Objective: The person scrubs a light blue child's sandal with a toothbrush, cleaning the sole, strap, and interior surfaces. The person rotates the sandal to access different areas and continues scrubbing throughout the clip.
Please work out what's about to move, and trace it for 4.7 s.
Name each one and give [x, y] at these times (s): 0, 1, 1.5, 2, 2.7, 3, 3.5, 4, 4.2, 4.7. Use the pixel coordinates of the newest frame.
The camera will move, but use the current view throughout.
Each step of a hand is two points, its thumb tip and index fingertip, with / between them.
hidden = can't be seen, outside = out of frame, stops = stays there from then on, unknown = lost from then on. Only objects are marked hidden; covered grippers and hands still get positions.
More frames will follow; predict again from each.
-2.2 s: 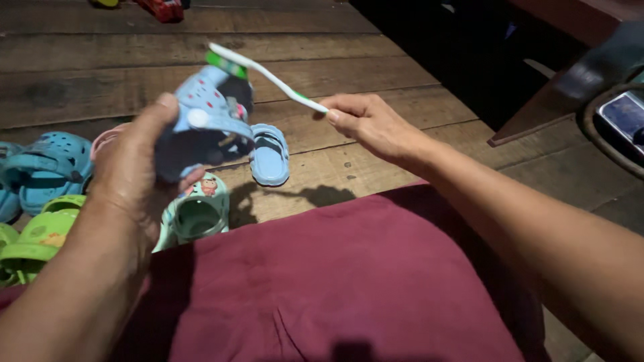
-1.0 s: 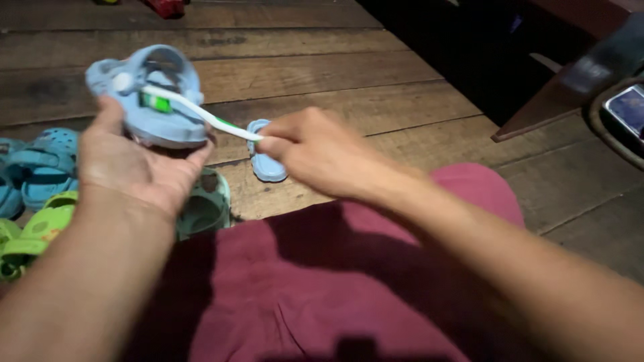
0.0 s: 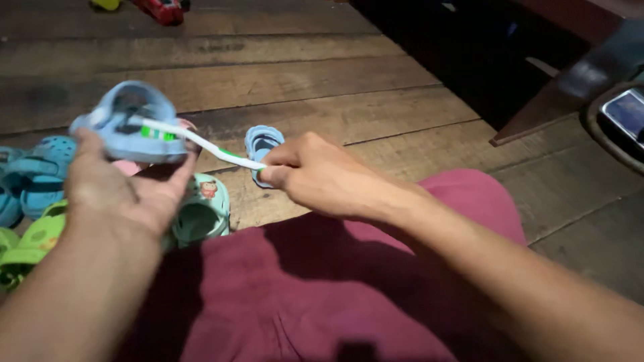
light blue child's sandal: [133, 126] [148, 106] [168, 110] [143, 108] [185, 136] [188, 142] [185, 146] [205, 144] [207, 150] [175, 120]
white and green toothbrush: [205, 145] [286, 100] [221, 131] [214, 143] [266, 105] [266, 109] [272, 102] [284, 104] [284, 112] [219, 144]
left hand: [79, 136]/[130, 129] [121, 119]/[165, 103] [124, 110]/[169, 93] [103, 100]/[151, 85] [138, 137]/[187, 131] [147, 136]/[189, 134] [139, 132]/[194, 135] [156, 131]/[206, 138] [162, 133]/[214, 139] [120, 127]/[164, 124]
right hand: [268, 166]/[270, 176] [326, 137]/[317, 143] [273, 172]/[270, 191] [271, 180]/[273, 201] [313, 154]/[307, 152] [315, 158]/[306, 150] [332, 150]/[321, 143] [340, 144]/[333, 133] [337, 146]/[329, 137] [282, 192]/[273, 195]

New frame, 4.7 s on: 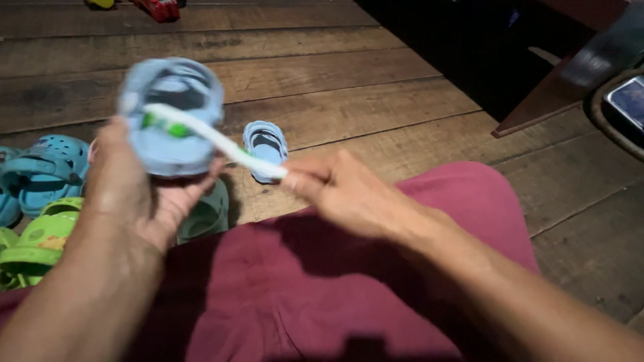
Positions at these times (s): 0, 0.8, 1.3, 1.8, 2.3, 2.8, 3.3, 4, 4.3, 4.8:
light blue child's sandal: [173, 116] [118, 111] [183, 140] [190, 115] [189, 121] [190, 121] [188, 141] [193, 134] [193, 138] [189, 138]
white and green toothbrush: [218, 140] [198, 157] [269, 125] [208, 153] [277, 116] [217, 157] [259, 137] [261, 125] stops
left hand: [118, 123]/[163, 120] [81, 108]/[114, 100] [212, 166]/[112, 84] [225, 153]/[113, 69] [224, 152]/[119, 67] [225, 157]/[115, 80] [221, 165]/[129, 101] [223, 154]/[134, 102] [222, 159]/[140, 107] [213, 149]/[132, 104]
right hand: [283, 187]/[273, 190] [280, 188]/[265, 190] [312, 163]/[310, 163] [299, 178]/[287, 174] [321, 161]/[318, 170] [308, 187]/[302, 200] [310, 171]/[304, 180] [307, 158]/[302, 168] [309, 161]/[304, 172] [312, 156]/[305, 164]

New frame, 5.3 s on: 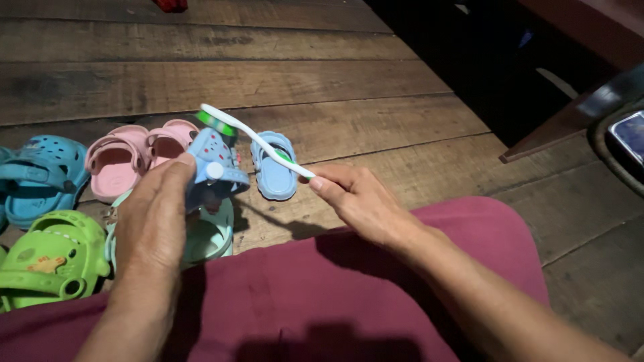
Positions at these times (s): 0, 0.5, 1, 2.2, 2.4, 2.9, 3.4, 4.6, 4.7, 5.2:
light blue child's sandal: [213, 169] [214, 164] [143, 147] [137, 132] [197, 139] [139, 140] [149, 138] [139, 145] [130, 147] [137, 142]
white and green toothbrush: [259, 140] [252, 139] [250, 180] [212, 176] [240, 160] [212, 177] [202, 179] [209, 184] [234, 187] [245, 164]
left hand: [185, 161]/[200, 170] [173, 153]/[196, 160] [88, 152]/[139, 132] [97, 129]/[135, 122] [161, 144]/[176, 128] [93, 148]/[136, 137] [95, 152]/[146, 139] [84, 156]/[136, 151] [67, 159]/[127, 148] [86, 149]/[138, 129]
right hand: [314, 184]/[304, 189] [309, 180]/[297, 177] [308, 208]/[302, 216] [261, 219]/[267, 239] [264, 196]/[273, 221] [254, 226]/[252, 237] [272, 228]/[271, 232] [293, 219]/[285, 209] [316, 218]/[311, 214] [323, 204]/[311, 192]

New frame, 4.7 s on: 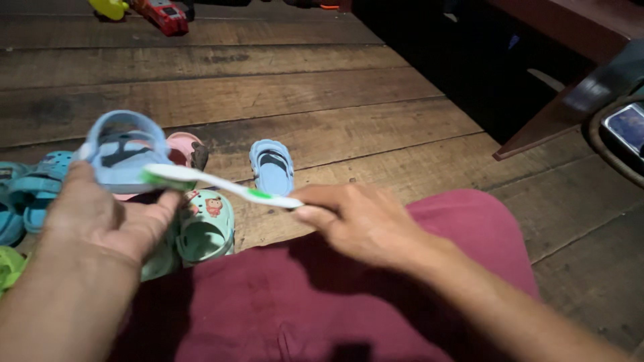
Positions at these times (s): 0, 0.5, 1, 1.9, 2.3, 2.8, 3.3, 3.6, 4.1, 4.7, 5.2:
light blue child's sandal: [128, 153] [134, 148] [192, 150] [157, 144] [197, 169] [141, 158] [198, 179] [208, 185] [208, 179] [189, 160] [119, 151]
white and green toothbrush: [223, 184] [233, 162] [230, 162] [216, 177] [242, 175] [273, 125] [256, 143] [267, 142] [263, 143] [228, 182] [195, 198]
left hand: [70, 165]/[126, 154] [87, 155]/[135, 135] [139, 149]/[173, 140] [139, 157]/[137, 137] [156, 170]/[158, 144] [97, 161]/[147, 142] [140, 167]/[189, 170] [160, 168]/[206, 176] [160, 165]/[199, 177] [150, 162]/[180, 146] [82, 151]/[136, 131]
right hand: [301, 210]/[298, 208] [307, 196]/[298, 187] [265, 192]/[273, 205] [255, 218]/[259, 238] [268, 207]/[282, 232] [308, 194]/[301, 206] [298, 198]/[287, 192] [312, 190]/[307, 188] [318, 185]/[312, 180] [274, 226]/[267, 242] [263, 239]/[259, 248]

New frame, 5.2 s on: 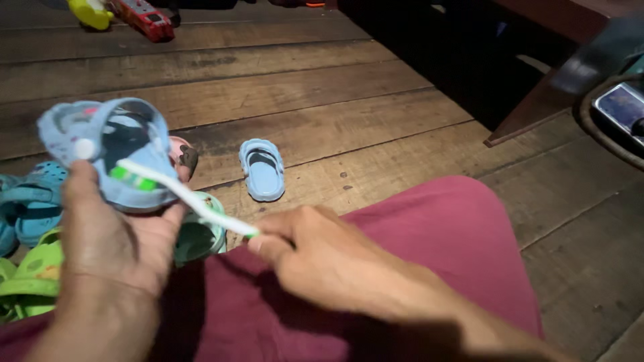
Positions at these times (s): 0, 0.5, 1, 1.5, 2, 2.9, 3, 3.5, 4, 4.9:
light blue child's sandal: [114, 153] [174, 158] [122, 154] [151, 154] [173, 154] [178, 165] [179, 158] [177, 164] [181, 163] [175, 162]
white and green toothbrush: [189, 197] [225, 171] [186, 206] [240, 141] [202, 198] [260, 147] [211, 185] [251, 154] [240, 165] [254, 152]
left hand: [77, 154]/[131, 133] [124, 163]/[162, 148] [91, 160]/[138, 142] [176, 184]/[60, 139] [204, 190]/[94, 120] [206, 202]/[100, 127] [206, 199]/[97, 125] [206, 201]/[102, 124] [209, 202]/[108, 122] [204, 197]/[102, 123]
right hand: [257, 236]/[255, 246] [268, 216]/[268, 223] [254, 252]/[247, 256] [296, 192]/[289, 189] [288, 219]/[281, 210] [308, 189]/[311, 193] [279, 210]/[275, 204] [302, 194]/[299, 192] [299, 204]/[293, 206] [300, 191]/[301, 190]

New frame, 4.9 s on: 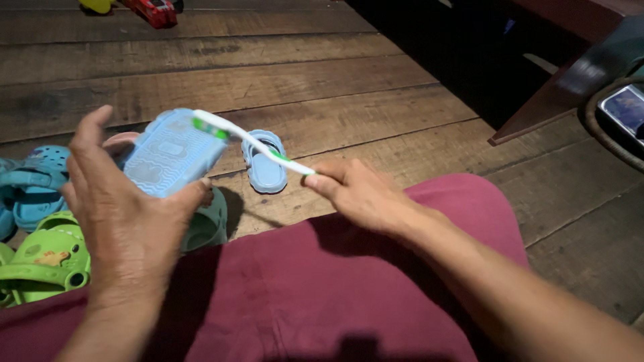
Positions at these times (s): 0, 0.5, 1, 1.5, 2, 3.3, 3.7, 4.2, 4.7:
light blue child's sandal: [176, 153] [173, 146] [173, 141] [160, 153] [110, 149] [112, 154] [123, 154] [176, 159] [184, 180]
white and green toothbrush: [256, 144] [259, 168] [283, 148] [209, 174] [197, 198] [201, 206] [186, 212] [223, 185] [247, 153]
left hand: [205, 189]/[102, 111] [202, 181]/[95, 109] [186, 166]/[99, 133] [122, 159]/[162, 147] [86, 162]/[122, 147] [94, 162]/[118, 144] [90, 164]/[137, 146] [129, 170]/[161, 151] [125, 176]/[180, 162]
right hand: [302, 184]/[302, 184] [303, 189]/[313, 204] [317, 175]/[315, 179] [266, 209]/[273, 228] [266, 231]/[256, 233] [256, 261]/[272, 279] [249, 265]/[242, 260] [255, 231]/[255, 236] [291, 195]/[281, 184]

